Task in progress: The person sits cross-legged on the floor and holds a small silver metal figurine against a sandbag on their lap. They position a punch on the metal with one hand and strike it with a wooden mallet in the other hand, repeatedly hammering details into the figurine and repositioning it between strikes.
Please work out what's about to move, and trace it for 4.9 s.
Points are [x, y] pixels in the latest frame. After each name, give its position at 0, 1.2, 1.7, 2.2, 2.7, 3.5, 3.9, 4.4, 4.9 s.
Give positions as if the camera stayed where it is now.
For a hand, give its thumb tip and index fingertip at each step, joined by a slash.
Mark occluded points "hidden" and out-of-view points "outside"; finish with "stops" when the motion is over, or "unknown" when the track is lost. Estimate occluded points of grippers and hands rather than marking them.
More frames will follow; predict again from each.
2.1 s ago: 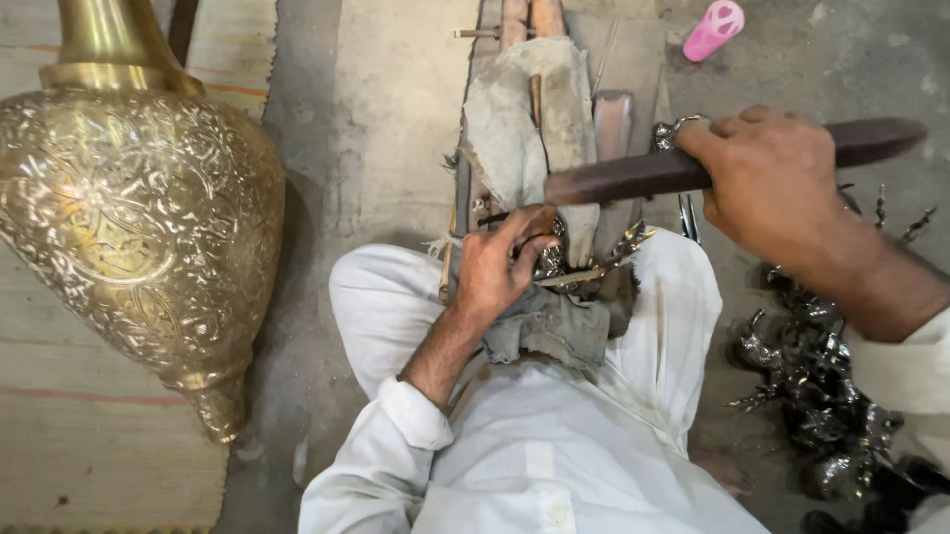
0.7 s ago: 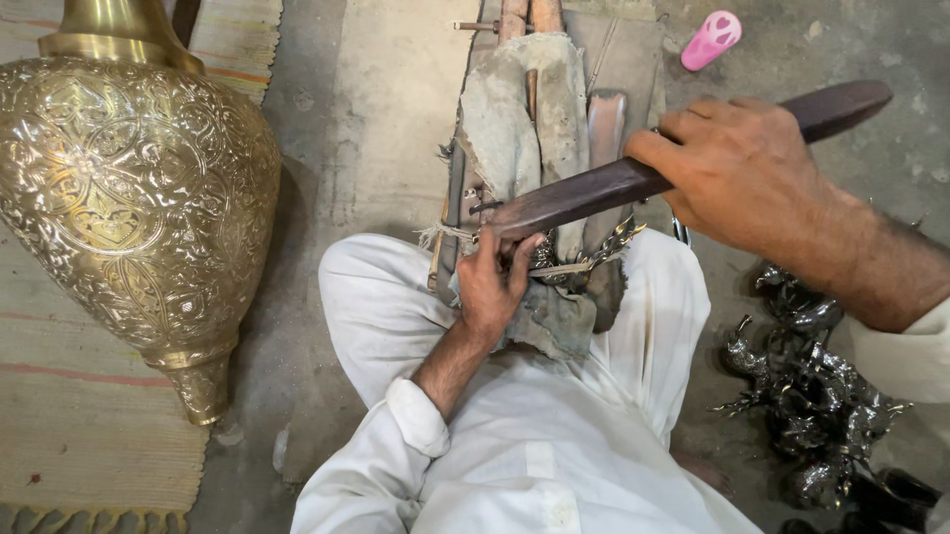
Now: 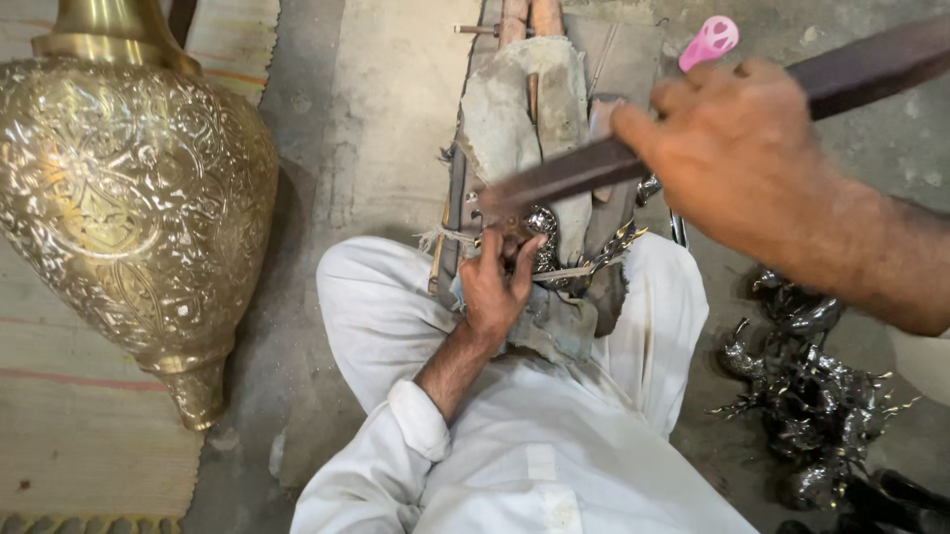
dark wooden mallet stick: [720, 119] [658, 131] [645, 161] [708, 227] [680, 310] [688, 146] [691, 138] [691, 166] [742, 173]
small brown-handled punch: [512, 237] [515, 231] [508, 246] [454, 217] [522, 219] [514, 228] [513, 231] [518, 237] [499, 232]
left hand: [534, 241]/[512, 233] [537, 241]/[515, 220] [538, 247]/[515, 247] [472, 224]/[452, 196] [540, 230]/[524, 203] [535, 232]/[513, 220] [536, 234]/[512, 221] [539, 243]/[522, 227] [517, 238]/[496, 226]
right hand: [666, 148]/[636, 121] [657, 153]/[644, 124] [650, 180]/[631, 145] [683, 241]/[683, 243] [663, 302]/[653, 293] [676, 176]/[671, 137] [671, 156]/[665, 124] [678, 175]/[689, 151] [718, 189]/[701, 161]

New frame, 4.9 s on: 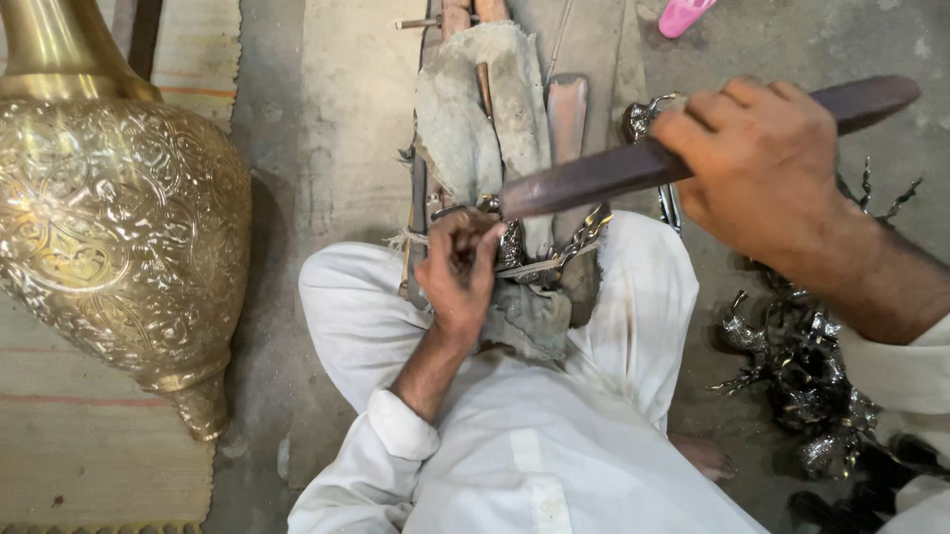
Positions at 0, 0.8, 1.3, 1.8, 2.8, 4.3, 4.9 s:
dark wooden mallet stick: [710, 147] [679, 156] [679, 126] [677, 128] [689, 110] [683, 142] [687, 115]
small brown-handled punch: [475, 227] [489, 224] [491, 229] [493, 230] [493, 226] [471, 210] [525, 209]
left hand: [494, 231]/[471, 221] [511, 229]/[484, 207] [512, 227]/[487, 221] [513, 229]/[489, 214] [514, 224]/[486, 202] [492, 217]/[463, 191] [526, 227]/[522, 189]
right hand: [687, 165]/[665, 138] [663, 170]/[644, 139] [646, 153]/[629, 120] [647, 151]/[636, 130] [654, 141]/[640, 111] [672, 168]/[654, 128] [662, 157]/[679, 130]

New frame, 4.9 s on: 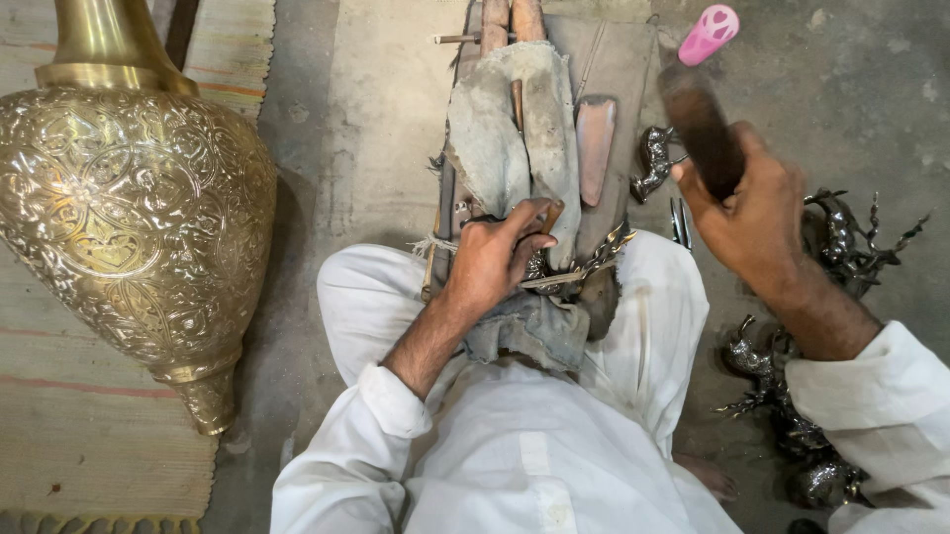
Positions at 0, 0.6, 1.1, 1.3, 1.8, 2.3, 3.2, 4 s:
dark wooden mallet stick: [710, 141] [718, 190] [705, 178] [699, 188] [743, 162] [730, 182] [727, 208] [662, 305]
small brown-handled punch: [545, 223] [550, 220] [552, 221] [553, 221] [556, 224] [558, 225] [563, 230] [544, 208]
left hand: [545, 240]/[544, 203] [544, 238]/[551, 197] [554, 239]/[557, 198] [552, 241]/[557, 200] [552, 240]/[561, 199] [551, 243]/[566, 203] [527, 242]/[573, 209] [544, 227]/[550, 183]
right hand: [682, 180]/[700, 155] [705, 203]/[702, 168] [694, 200]/[712, 178] [687, 203]/[701, 181] [699, 204]/[715, 185] [693, 222]/[704, 199] [702, 242]/[706, 213] [651, 301]/[635, 288]

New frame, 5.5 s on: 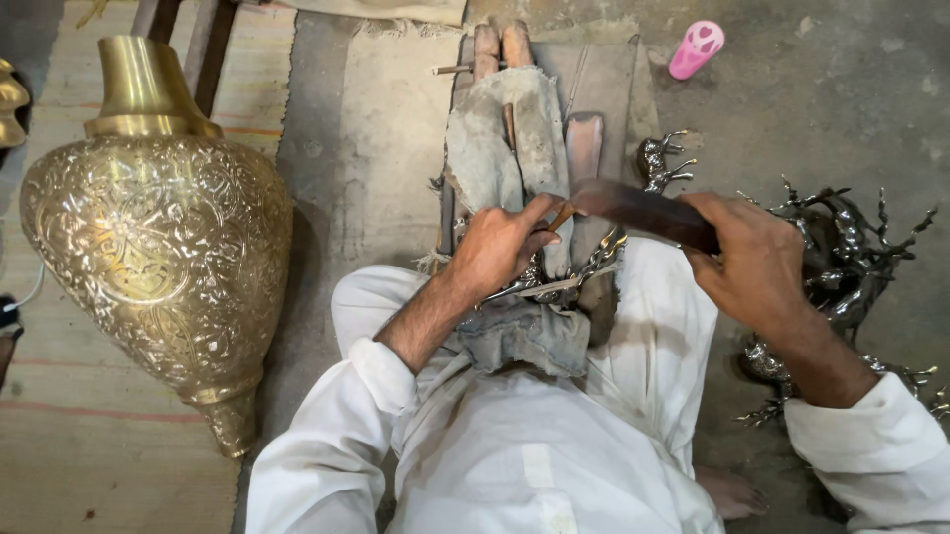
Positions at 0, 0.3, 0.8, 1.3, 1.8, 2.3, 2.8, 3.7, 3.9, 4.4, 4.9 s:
dark wooden mallet stick: [690, 230] [714, 193] [690, 234] [692, 230] [717, 219] [671, 265] [686, 250] [700, 239] [685, 253] [710, 261] [677, 265]
left hand: [560, 238]/[562, 200] [559, 237]/[565, 198] [557, 238]/[561, 202] [558, 242]/[567, 206] [552, 247]/[568, 211] [549, 229]/[547, 191] [555, 242]/[553, 211] [554, 247]/[565, 210] [553, 247]/[568, 210] [555, 246]/[577, 213] [544, 247]/[578, 213]
right hand: [690, 245]/[689, 201] [695, 234]/[701, 201] [691, 242]/[700, 212] [687, 246]/[709, 222] [689, 253]/[709, 225] [654, 292]/[673, 262] [681, 262]/[692, 225] [686, 258]/[712, 229] [678, 271]/[703, 243] [679, 271]/[704, 249] [678, 281]/[696, 250]

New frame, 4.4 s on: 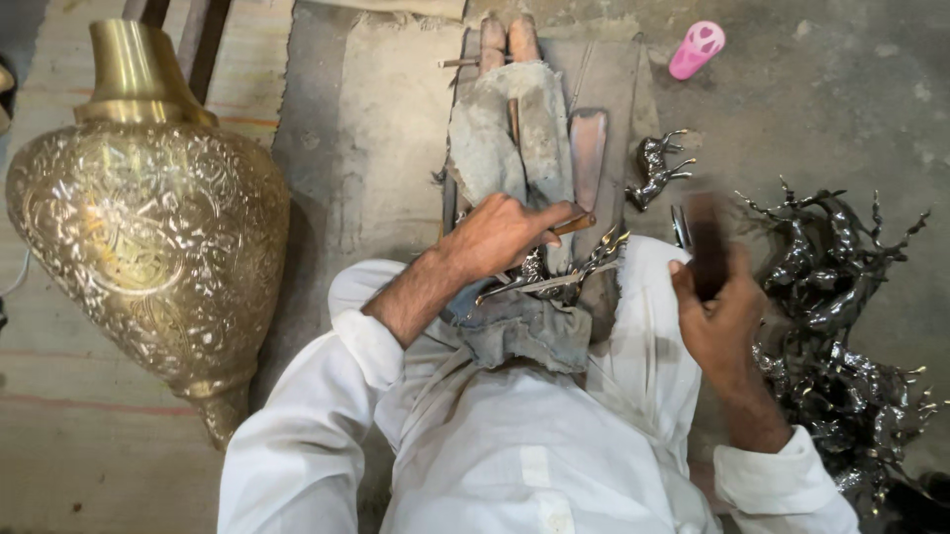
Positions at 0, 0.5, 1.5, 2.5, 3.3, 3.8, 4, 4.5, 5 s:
dark wooden mallet stick: [708, 260] [676, 264] [710, 236] [741, 217] [656, 260] [667, 203] [695, 194] [713, 193] [715, 190]
small brown-handled punch: [570, 227] [569, 226] [569, 219] [567, 220] [525, 217] [529, 225] stops
left hand: [554, 243]/[577, 210] [544, 244]/[578, 210] [547, 235]/[574, 200] [554, 239]/[572, 204] [530, 235]/[523, 197] [532, 238]/[525, 208] [535, 238]/[524, 209] [533, 242]/[529, 212] [518, 247]/[532, 210]
right hand: [677, 270]/[702, 248] [676, 279]/[695, 249] [694, 263]/[718, 230] [695, 255]/[722, 231] [642, 291]/[659, 265] [657, 230]/[664, 195] [682, 217]/[665, 175] [690, 207]/[676, 174] [698, 205]/[687, 179]

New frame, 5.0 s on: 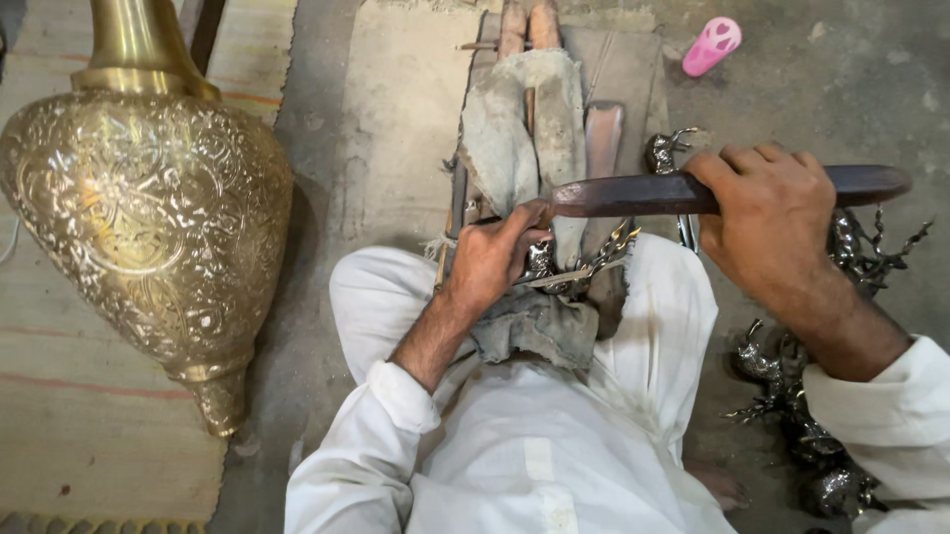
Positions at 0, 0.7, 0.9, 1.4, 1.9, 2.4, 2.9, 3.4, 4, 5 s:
dark wooden mallet stick: [729, 190] [703, 211] [706, 285] [689, 317] [675, 309] [672, 308] [672, 309] [665, 235] [686, 168] [693, 154]
small brown-handled punch: [539, 221] [469, 216] [416, 230] [441, 234] [492, 221] [529, 208] [524, 203] [529, 223] stops
left hand: [525, 239]/[542, 202] [482, 217]/[461, 192] [430, 236]/[409, 210] [458, 251]/[444, 221] [507, 236]/[491, 205] [539, 230]/[529, 189] [535, 226]/[525, 187] [537, 240]/[527, 212] [538, 236]/[524, 215] [539, 234]/[534, 206]
right hand: [710, 204]/[701, 177] [687, 242]/[719, 216] [703, 284]/[683, 286] [658, 312]/[663, 317] [645, 305]/[652, 309] [642, 306]/[647, 309] [646, 309]/[647, 300] [660, 253]/[675, 230] [684, 186]/[666, 150] [680, 171]/[679, 141]

